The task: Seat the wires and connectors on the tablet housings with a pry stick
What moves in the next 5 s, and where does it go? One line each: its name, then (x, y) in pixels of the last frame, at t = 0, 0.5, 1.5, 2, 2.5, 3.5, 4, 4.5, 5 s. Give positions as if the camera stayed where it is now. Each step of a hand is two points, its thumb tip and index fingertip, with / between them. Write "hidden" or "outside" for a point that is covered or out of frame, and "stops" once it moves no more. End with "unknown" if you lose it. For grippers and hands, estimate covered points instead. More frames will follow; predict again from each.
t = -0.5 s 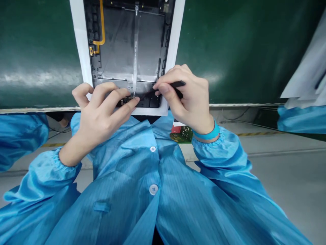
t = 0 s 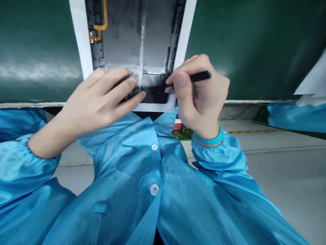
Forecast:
black pry stick: (187, 79) (171, 87) (171, 87) (168, 87) (169, 87) (161, 78) (161, 80) (160, 80) (170, 75)
left hand: (129, 104)/(145, 97) (129, 103)/(143, 94) (130, 109)/(151, 97) (129, 112)/(142, 95) (130, 109)/(146, 94) (130, 107)/(138, 91) (131, 108)/(139, 91) (133, 107)/(141, 88) (129, 110)/(138, 95)
right hand: (173, 81)/(166, 89) (163, 85)/(154, 94) (165, 85)/(152, 93) (161, 85)/(153, 94) (162, 85)/(154, 94) (154, 74)/(145, 78) (153, 78)/(147, 80) (150, 78)/(146, 84) (160, 71)/(157, 83)

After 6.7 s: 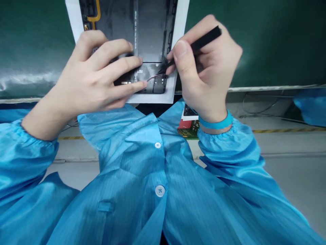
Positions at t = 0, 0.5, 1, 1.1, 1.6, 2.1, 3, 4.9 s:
black pry stick: (193, 48) (169, 64) (167, 67) (165, 67) (164, 68) (163, 68) (186, 60) (163, 76)
left hand: (130, 103)/(148, 85) (133, 98)/(146, 85) (129, 98)/(140, 87) (128, 97)/(141, 87) (127, 95)/(140, 86) (127, 95)/(140, 87) (124, 96)/(141, 86) (67, 49)/(60, 6)
right hand: (179, 44)/(163, 63) (155, 63)/(153, 77) (150, 64)/(151, 79) (149, 66)/(151, 79) (148, 66)/(149, 78) (148, 68)/(150, 76) (174, 59)/(169, 75) (146, 77)/(144, 85)

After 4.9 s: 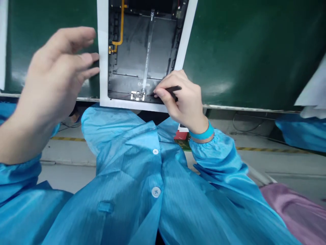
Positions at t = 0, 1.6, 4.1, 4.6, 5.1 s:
black pry stick: (168, 91) (207, 57) outside (258, 38) hidden
black tablet housing on white sheet: (145, 42) hidden outside stops
black tablet housing on white sheet: hidden hidden outside (154, 77) (165, 15)
right hand: (155, 89)/(150, 96) (204, 39)/(185, 77) unknown

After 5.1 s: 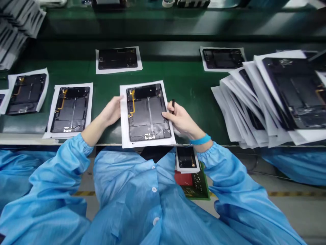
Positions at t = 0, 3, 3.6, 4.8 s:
black pry stick: (173, 106) outside (168, 122) (165, 127)
left hand: (127, 96)/(132, 100) (184, 77)/(188, 72) (145, 140)/(151, 136) (149, 141)/(154, 135)
right hand: (159, 112)/(173, 111) outside (164, 120)/(161, 124) (163, 125)/(159, 132)

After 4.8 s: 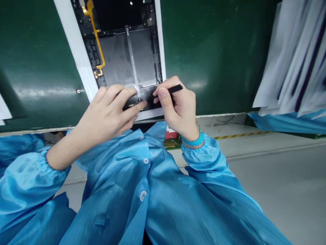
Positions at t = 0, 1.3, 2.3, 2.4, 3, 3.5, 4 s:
black pry stick: (167, 92) (164, 95) (164, 90) (165, 88) (174, 82) (183, 85) (204, 84)
left hand: (135, 115)/(145, 104) (136, 114)/(137, 106) (134, 112)/(141, 107) (135, 113)/(141, 107) (140, 117)/(144, 105) (139, 115)/(147, 105) (101, 91)/(100, 55)
right hand: (162, 88)/(153, 100) (155, 96)/(149, 102) (156, 88)/(151, 97) (158, 84)/(153, 95) (164, 78)/(160, 91) (175, 78)/(167, 93) (206, 72)/(185, 89)

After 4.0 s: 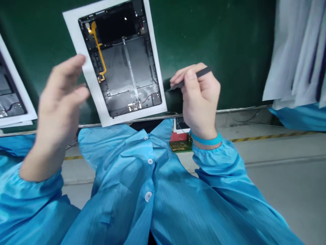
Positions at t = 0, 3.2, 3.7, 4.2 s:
black pry stick: (190, 79) hidden hidden outside

